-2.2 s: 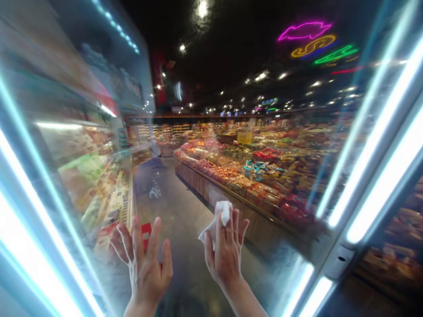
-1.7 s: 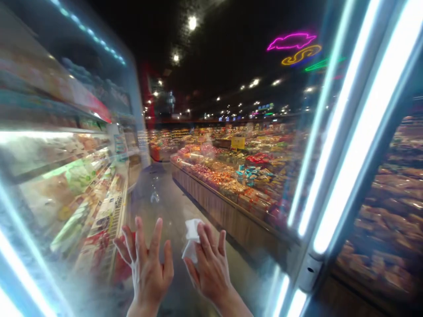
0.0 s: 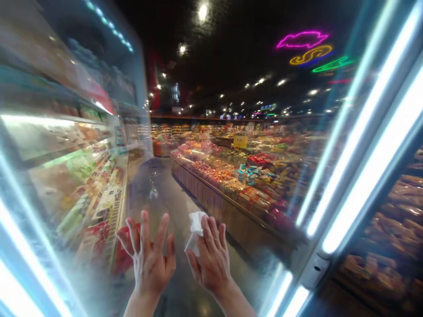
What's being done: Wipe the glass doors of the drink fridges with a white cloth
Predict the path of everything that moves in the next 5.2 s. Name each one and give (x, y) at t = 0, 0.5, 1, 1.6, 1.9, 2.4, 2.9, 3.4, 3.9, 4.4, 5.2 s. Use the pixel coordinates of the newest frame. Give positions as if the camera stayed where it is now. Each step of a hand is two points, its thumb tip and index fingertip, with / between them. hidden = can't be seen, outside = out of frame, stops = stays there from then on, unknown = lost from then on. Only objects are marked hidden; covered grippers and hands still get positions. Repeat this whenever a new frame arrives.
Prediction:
white cloth: (196, 227) (171, 226) (222, 213) (256, 218) (268, 218) (219, 224) (201, 220) (181, 226) (195, 224) (267, 220) (234, 225)
left hand: (167, 236)/(164, 218) (150, 237)/(146, 221) (174, 234)/(179, 217) (208, 231)/(217, 213) (210, 232)/(220, 215) unknown
right hand: (194, 244)/(194, 223) (179, 242)/(172, 223) (210, 233)/(210, 213) (244, 235)/(255, 219) (253, 234)/(266, 219) (230, 237)/(227, 219) (190, 238)/(183, 223) (181, 240)/(173, 222) (207, 237)/(201, 218) (250, 238)/(254, 221) (241, 237)/(246, 220)

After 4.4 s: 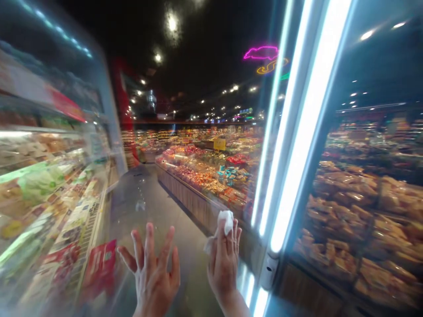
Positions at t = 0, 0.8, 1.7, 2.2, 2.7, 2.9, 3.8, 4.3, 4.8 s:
white cloth: (223, 225) (194, 234) (130, 241) (171, 230) (227, 213) (241, 214) (192, 225) (134, 236) (125, 236)
left hand: (173, 249)/(172, 231) (166, 251)/(160, 233) (76, 272)/(37, 259) (117, 261)/(103, 243) (192, 237)/(199, 218) (203, 236)/(213, 215) (160, 244)/(161, 224) (104, 257)/(92, 237) (87, 264)/(68, 244)
right hand: (210, 245)/(209, 227) (202, 245)/(202, 228) (122, 264)/(111, 245) (163, 250)/(159, 232) (218, 233)/(222, 215) (225, 234)/(230, 215) (198, 240)/(199, 223) (145, 252)/(134, 237) (128, 254)/(116, 237)

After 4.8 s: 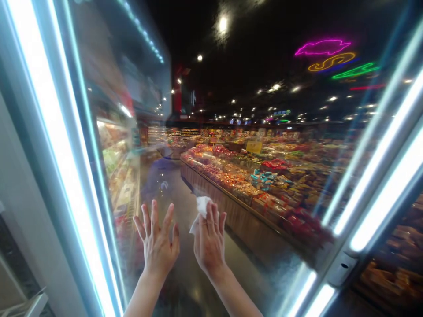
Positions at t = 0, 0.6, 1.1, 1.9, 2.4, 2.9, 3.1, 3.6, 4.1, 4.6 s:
white cloth: (202, 210) (244, 209) (288, 213) (287, 212) (226, 214) (205, 218) (202, 221) (252, 218) (294, 224) (306, 223)
left hand: (172, 225)/(171, 205) (224, 225)/(231, 206) (260, 228)/(272, 210) (239, 224)/(248, 206) (197, 223)/(201, 204) (179, 226)/(180, 206) (189, 229)/(192, 209) (230, 234)/(240, 215) (262, 236)/(275, 218) (257, 232)/(269, 215)
right hand: (200, 225)/(200, 208) (248, 225)/(250, 207) (286, 229)/(296, 212) (268, 230)/(282, 214) (226, 228)/(231, 213) (204, 233)/(198, 217) (210, 233)/(204, 219) (256, 232)/(263, 215) (286, 239)/(300, 223) (282, 238)/(298, 223)

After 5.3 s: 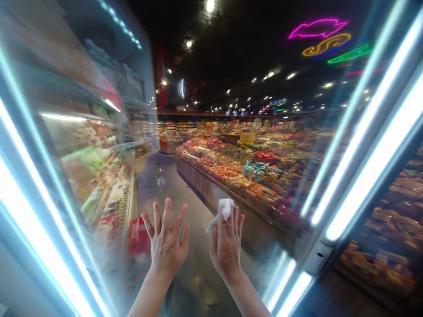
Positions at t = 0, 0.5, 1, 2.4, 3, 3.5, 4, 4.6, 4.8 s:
white cloth: (224, 210) (196, 215) (200, 218) (245, 212) (177, 216) (204, 184) (210, 201) (288, 203) (279, 210)
left hand: (185, 225)/(186, 206) (154, 227)/(150, 208) (168, 226)/(166, 205) (212, 228)/(220, 209) (156, 225)/(152, 207) (140, 221)/(133, 205) (185, 212)/(186, 195) (231, 217)/(242, 201) (233, 218)/(247, 201)
right hand: (217, 227)/(222, 212) (183, 232)/(180, 215) (202, 231)/(202, 216) (247, 226)/(258, 210) (185, 225)/(181, 211) (189, 203)/(189, 186) (219, 210)/(216, 195) (265, 218)/(277, 202) (264, 223)/(277, 208)

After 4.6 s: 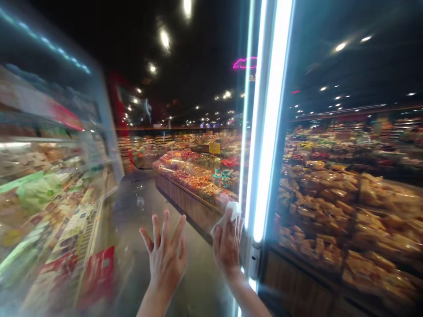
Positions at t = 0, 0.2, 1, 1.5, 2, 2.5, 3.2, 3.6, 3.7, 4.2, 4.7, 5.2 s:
white cloth: (231, 212) (225, 220) (210, 217) (141, 240) (117, 247) (125, 247) (211, 215) (203, 221) (216, 214) (205, 213) (175, 222) (135, 237)
left hand: (182, 237)/(185, 219) (185, 237)/(189, 218) (153, 250)/(152, 230) (116, 262)/(111, 241) (88, 272)/(79, 251) (95, 268)/(77, 250) (149, 252)/(144, 233) (159, 247)/(155, 229) (159, 248)/(155, 229) (138, 253)/(134, 233) (106, 260)/(98, 241) (76, 276)/(62, 256)
right hand: (215, 230)/(221, 213) (216, 235)/(221, 219) (193, 239)/(199, 222) (148, 253)/(141, 238) (128, 259)/(117, 242) (132, 260)/(121, 248) (196, 232)/(205, 216) (199, 237)/(201, 221) (204, 231)/(209, 213) (192, 230)/(194, 213) (163, 240)/(165, 222) (130, 253)/(124, 238)

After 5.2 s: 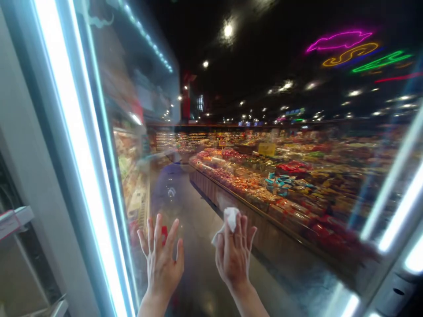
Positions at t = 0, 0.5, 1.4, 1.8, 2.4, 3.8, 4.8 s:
white cloth: (229, 221) (225, 223) (288, 228) (303, 237) (359, 224) (232, 219) (276, 223)
left hand: (176, 240)/(177, 220) (177, 240)/(176, 221) (243, 236)/(253, 216) (265, 241)/(282, 221) (256, 240)/(271, 221) (175, 244)/(176, 225) (228, 239)/(237, 219)
right hand: (220, 234)/(225, 219) (219, 237)/(219, 220) (280, 242)/(281, 224) (299, 251)/(303, 231) (324, 239)/(346, 220) (218, 238)/(221, 219) (270, 240)/(266, 221)

